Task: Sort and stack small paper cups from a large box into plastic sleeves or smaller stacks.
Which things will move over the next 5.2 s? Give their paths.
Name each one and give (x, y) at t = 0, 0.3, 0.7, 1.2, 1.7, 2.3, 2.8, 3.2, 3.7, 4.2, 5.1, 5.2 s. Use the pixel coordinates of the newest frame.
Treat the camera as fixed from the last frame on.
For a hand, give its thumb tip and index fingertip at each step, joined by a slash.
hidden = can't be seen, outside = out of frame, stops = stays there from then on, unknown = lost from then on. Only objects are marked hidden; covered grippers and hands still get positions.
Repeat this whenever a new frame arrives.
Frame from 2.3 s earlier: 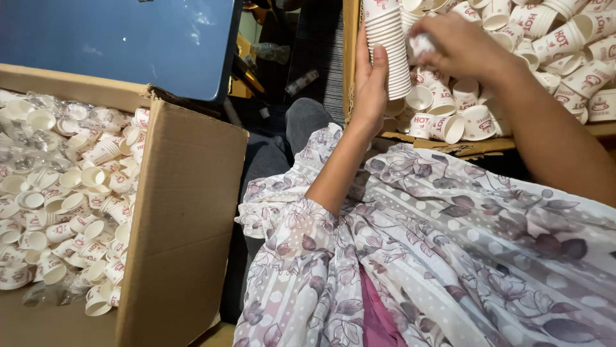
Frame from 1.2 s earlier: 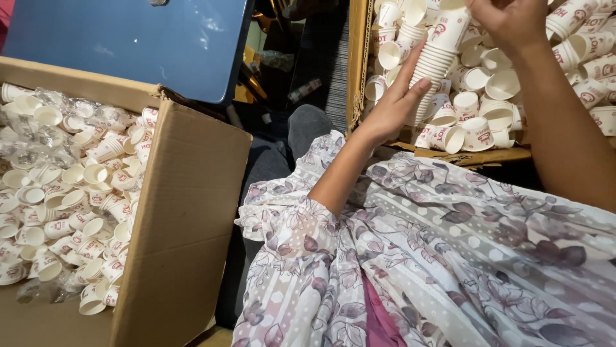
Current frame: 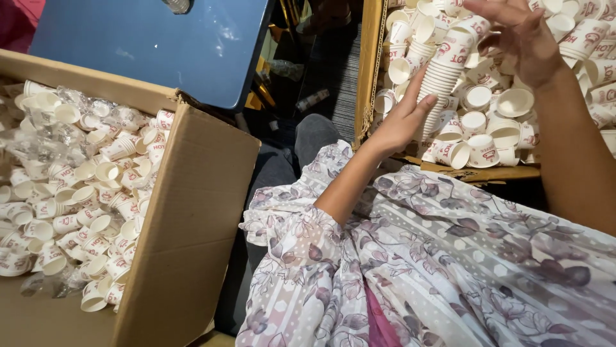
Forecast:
tall stack of paper cups: (439, 85) (441, 77) (442, 78) (437, 73) (437, 74) (282, 1) (155, 40) (154, 44) (161, 62) stops
clear plastic sleeve: hidden hidden hidden hidden hidden hidden hidden hidden hidden hidden (62, 219) (77, 225)
white paper cup: hidden hidden (499, 31) (477, 4) (455, 34) hidden hidden hidden hidden hidden hidden hidden
left hand: (435, 95)/(427, 64) (435, 92)/(427, 64) (436, 93)/(429, 69) (428, 90)/(420, 61) (426, 97)/(417, 70) (296, 53)/(263, 9) (180, 61)/(140, 49) (189, 54)/(137, 63) (133, 149)/(77, 137) (117, 224)/(99, 223) (106, 230)/(92, 223) (103, 229)/(97, 221)
right hand: (546, 14)/(472, 17) (518, 2)/(482, 9) (504, 50)/(506, 19) outside/(459, 0) (456, 59)/(446, 46) (404, 57)/(409, 15) (410, 45)/(422, 9) (393, 48)/(393, 6) (201, 120)/(187, 111) (130, 187)/(115, 184) (77, 197)/(35, 186) (77, 200)/(30, 193)

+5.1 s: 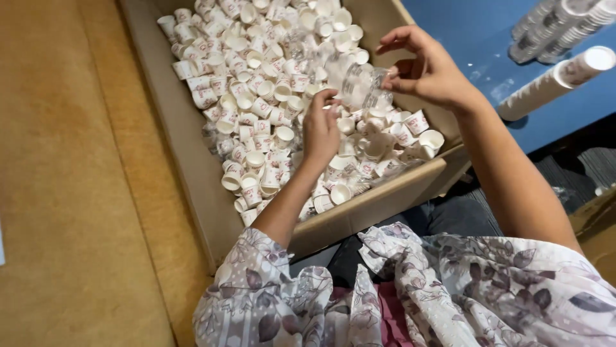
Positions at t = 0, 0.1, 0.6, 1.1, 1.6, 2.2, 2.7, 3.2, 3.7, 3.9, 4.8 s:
tall stack of paper cups: (552, 85) (552, 85) (552, 85) (552, 85) (552, 85) (552, 85) (552, 85) (529, 89) (532, 100) (454, 106) (351, 148)
clear plastic sleeve: (354, 80) (376, 105) (478, 121) (469, 98) (490, 76) (540, 55) (533, 42) (539, 78) (525, 98) (441, 113) (350, 152)
left hand: (334, 109)/(334, 94) (330, 105)/(333, 94) (455, 90)/(464, 64) (482, 125)/(481, 111) (495, 101)/(484, 82) (567, 69)/(556, 63) (542, 52)/(532, 61) (497, 96)/(484, 92) (523, 64)/(504, 74) (457, 50)/(444, 59) (309, 85)/(303, 90)
right hand: (387, 82)/(385, 43) (403, 93)/(400, 54) (527, 101)/(549, 55) (556, 106)/(585, 57) (593, 85)/(574, 85) outside (588, 65)/(576, 72) (525, 105)/(530, 101) (554, 78)/(543, 77) (504, 56)/(493, 64) (320, 71)/(318, 90)

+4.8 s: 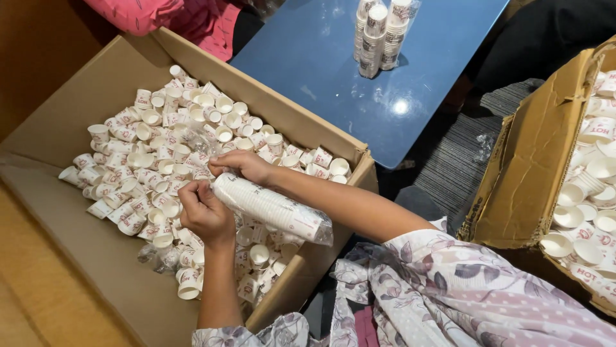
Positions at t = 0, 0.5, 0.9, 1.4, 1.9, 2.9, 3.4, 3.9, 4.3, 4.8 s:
tall stack of paper cups: (269, 207) (289, 224) (282, 210) (269, 202) (260, 207) (268, 238) (268, 247) (242, 231) (242, 230) (243, 236)
clear plastic sleeve: (273, 209) (289, 225) (281, 211) (268, 204) (260, 212) (272, 229) (279, 229) (246, 224) (243, 225) (245, 230)
left hand: (202, 180)/(201, 185) (222, 193)/(214, 197) (204, 181)/(197, 185) (212, 181)/(217, 179) (223, 180)/(228, 172) (240, 184)/(251, 197) (239, 179)/(251, 192) (186, 196)/(198, 181) (180, 202)/(180, 182) (189, 192)/(196, 185)
right hand: (214, 158)/(221, 173) (223, 190)/(221, 205) (212, 178)/(212, 192) (227, 136)/(229, 154) (227, 141)/(227, 157) (201, 144)/(229, 156) (230, 117)/(244, 134) (201, 178)/(202, 166) (200, 176)/(198, 164) (203, 169)/(195, 161)

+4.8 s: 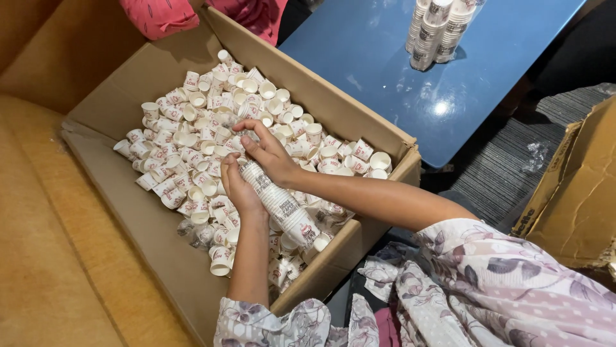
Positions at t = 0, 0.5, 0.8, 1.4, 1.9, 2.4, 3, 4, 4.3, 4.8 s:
tall stack of paper cups: (278, 202) (280, 204) (283, 199) (293, 205) (259, 190) (252, 166) (463, 53) (418, 53) stops
clear plastic sleeve: (278, 202) (280, 204) (283, 199) (293, 205) (259, 190) (252, 166) (463, 53) (418, 53) stops
left hand: (227, 161)/(234, 155) (246, 150)/(245, 154) (248, 148)/(250, 156) (256, 151)/(251, 146) (199, 167)/(213, 160) (213, 163)/(233, 153) (226, 160)/(232, 157) (222, 169)/(233, 165) (222, 178)/(234, 173) (253, 175)/(259, 172)
right hand: (242, 138)/(235, 130) (248, 130)/(240, 125) (255, 122)/(246, 118) (249, 130)/(237, 130) (255, 150)/(232, 132) (248, 181)/(232, 154) (429, 82)/(459, 66) (346, 94)/(343, 83) (293, 159)/(277, 145) (297, 170)/(287, 150)

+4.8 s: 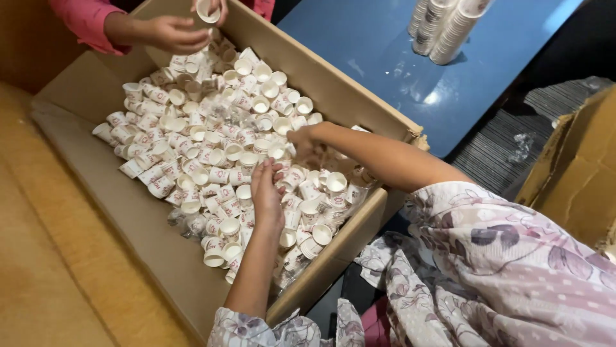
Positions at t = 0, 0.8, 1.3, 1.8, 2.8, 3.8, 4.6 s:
white paper cup: hidden hidden (295, 153) (270, 134) (255, 135) hidden hidden
white paper cup: hidden hidden hidden hidden hidden (342, 174) (286, 143)
left hand: (269, 162)/(274, 160) (243, 167)/(243, 162) (244, 167)/(245, 164) (253, 166)/(253, 163) (238, 160)/(250, 150) (231, 160)/(243, 151) (242, 158)/(253, 152)
right hand: (309, 160)/(298, 139) (305, 167)/(295, 141) (292, 155)/(294, 150) (256, 131)/(251, 124) (258, 140)/(261, 124) (338, 168)/(344, 157) (282, 128)/(283, 135)

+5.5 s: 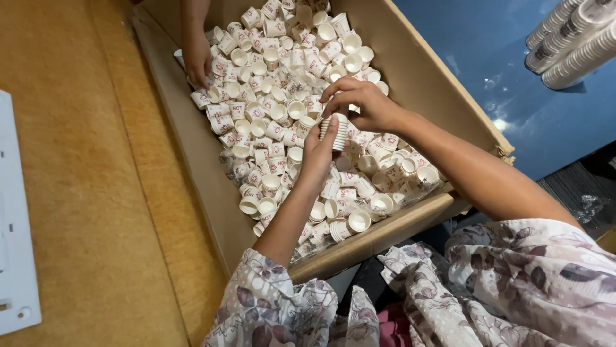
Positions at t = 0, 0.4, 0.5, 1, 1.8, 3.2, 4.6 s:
short stack of paper cups: (334, 132) (333, 139) (333, 139) (301, 117) (295, 112) (338, 128) (336, 129)
white paper cup: hidden hidden hidden hidden hidden (363, 67) (358, 86)
left hand: (334, 120)/(337, 126) (340, 124)/(334, 124) (340, 124)/(332, 123) (292, 115)/(300, 107) (284, 109)/(295, 102) (343, 118)/(339, 113) (333, 117)/(342, 124)
right hand: (343, 117)/(329, 114) (350, 123)/(326, 122) (349, 123)/(325, 124) (329, 135)/(312, 109) (333, 185)/(317, 165) (353, 75)/(344, 64) (366, 81)/(359, 70)

